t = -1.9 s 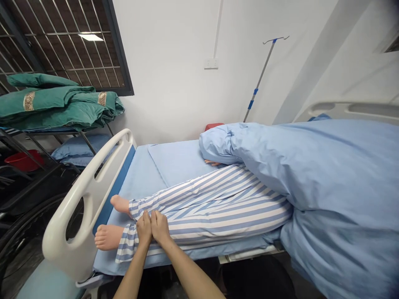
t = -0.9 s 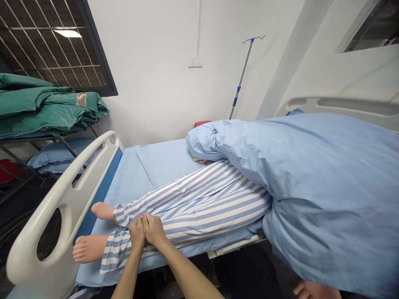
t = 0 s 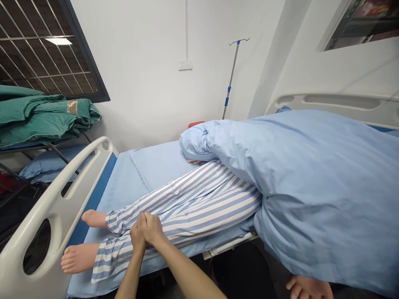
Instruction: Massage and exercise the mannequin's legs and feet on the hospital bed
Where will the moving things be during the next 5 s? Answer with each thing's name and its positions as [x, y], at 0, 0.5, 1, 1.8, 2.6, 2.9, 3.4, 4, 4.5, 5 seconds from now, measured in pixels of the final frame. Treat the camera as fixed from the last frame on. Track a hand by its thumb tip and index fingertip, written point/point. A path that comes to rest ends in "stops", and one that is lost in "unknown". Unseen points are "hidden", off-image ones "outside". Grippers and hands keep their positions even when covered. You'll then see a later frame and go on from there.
mannequin's left leg in striped pajamas: [163, 233] [166, 231] [164, 233] [168, 231] [171, 230] [169, 232] [171, 228] [173, 231] [176, 229] [176, 229]
right hand: [143, 215]/[142, 222] [155, 209]/[152, 220] [155, 211]/[153, 219] [164, 204]/[163, 213] [174, 205]/[171, 215] [173, 206]/[172, 215] [180, 204]/[178, 214] [184, 204]/[181, 212] [190, 199]/[187, 211] [191, 200]/[188, 209]

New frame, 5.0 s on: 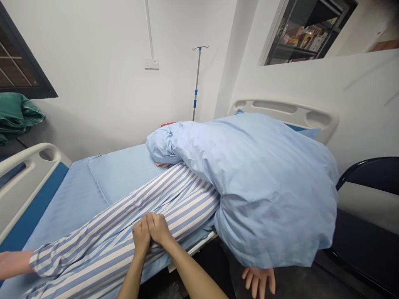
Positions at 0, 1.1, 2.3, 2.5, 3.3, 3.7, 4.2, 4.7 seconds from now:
mannequin's left leg in striped pajamas: [127, 254] [132, 250] [134, 251] [134, 251] [134, 251] [136, 249] [137, 249] [141, 249]
right hand: [148, 213]/[146, 224] [155, 209]/[154, 219] [171, 200]/[170, 212] [172, 200]/[171, 211] [174, 198]/[173, 209] [174, 197]/[173, 208] [178, 198]/[177, 208] [182, 193]/[183, 203]

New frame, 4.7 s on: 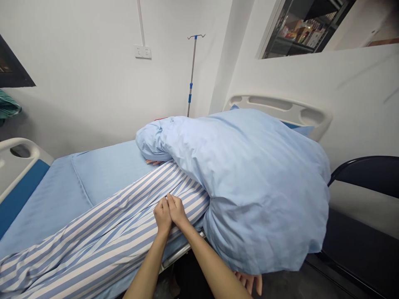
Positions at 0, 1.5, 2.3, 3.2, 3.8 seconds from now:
mannequin's left leg in striped pajamas: [117, 259] [121, 254] [125, 251] [124, 249] [113, 261]
left hand: [165, 197]/[169, 207] [174, 192]/[178, 204] [178, 192]/[183, 202] [184, 188]/[188, 199] [101, 224]/[105, 238]
right hand: [168, 195]/[169, 206] [179, 191]/[179, 201] [183, 188]/[182, 198] [194, 181]/[189, 190] [193, 184]/[194, 194]

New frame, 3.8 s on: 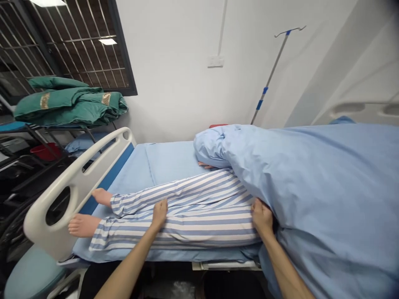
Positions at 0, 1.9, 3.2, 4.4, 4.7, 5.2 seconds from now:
mannequin's left leg in striped pajamas: [171, 230] [156, 233] [151, 229] [157, 231] [157, 231] [162, 229]
left hand: [166, 199]/[167, 210] [124, 216]/[127, 217] [116, 205]/[118, 215] [121, 205]/[122, 215] [125, 208]/[129, 215] [128, 209]/[133, 211]
right hand: [257, 200]/[256, 211] [116, 207]/[113, 218] [120, 208]/[115, 217] [126, 206]/[121, 216] [128, 204]/[124, 214] [130, 208]/[126, 217]

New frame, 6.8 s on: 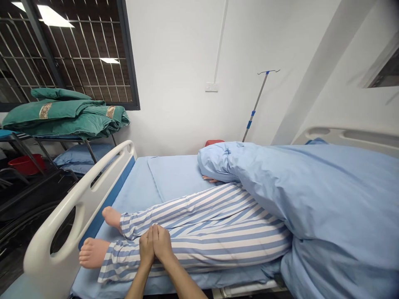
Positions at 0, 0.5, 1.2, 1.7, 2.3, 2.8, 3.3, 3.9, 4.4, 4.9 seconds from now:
left hand: [152, 228]/[157, 233] [156, 225]/[159, 235] [161, 224]/[165, 233] [162, 222]/[164, 236] [165, 226]/[170, 232] [171, 220]/[173, 234] [176, 222]/[178, 234] [183, 220]/[182, 233] [185, 223]/[186, 236] [195, 218]/[195, 232]
right hand: [154, 224]/[150, 235] [159, 226]/[155, 236] [164, 221]/[160, 233] [168, 223]/[165, 235] [169, 222]/[166, 233] [177, 222]/[172, 233] [178, 222]/[175, 232] [188, 220]/[184, 231] [189, 221]/[185, 231] [198, 218]/[196, 228]

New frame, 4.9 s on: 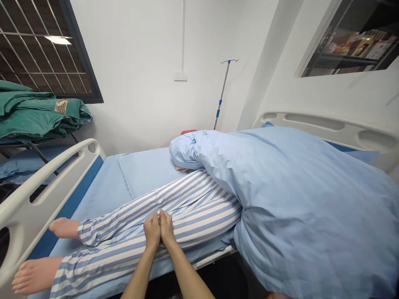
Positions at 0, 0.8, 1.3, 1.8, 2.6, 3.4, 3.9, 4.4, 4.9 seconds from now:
mannequin's left leg in striped pajamas: [142, 245] [142, 246] [144, 248] [146, 246] [151, 249] [156, 247] [159, 245] [159, 244] [162, 239]
left hand: [157, 211]/[157, 225] [163, 209]/[163, 221] [168, 213]/[172, 221] [172, 209]/[173, 220] [178, 208]/[180, 218] [186, 206]/[187, 216] [191, 200]/[192, 210] [193, 202]/[195, 212] [201, 197]/[202, 207]
right hand: [162, 210]/[160, 220] [167, 210]/[164, 220] [171, 204]/[169, 215] [176, 207]/[173, 217] [181, 207]/[179, 215] [188, 203]/[186, 212] [195, 201]/[191, 209] [195, 200]/[193, 209] [204, 198]/[199, 205]

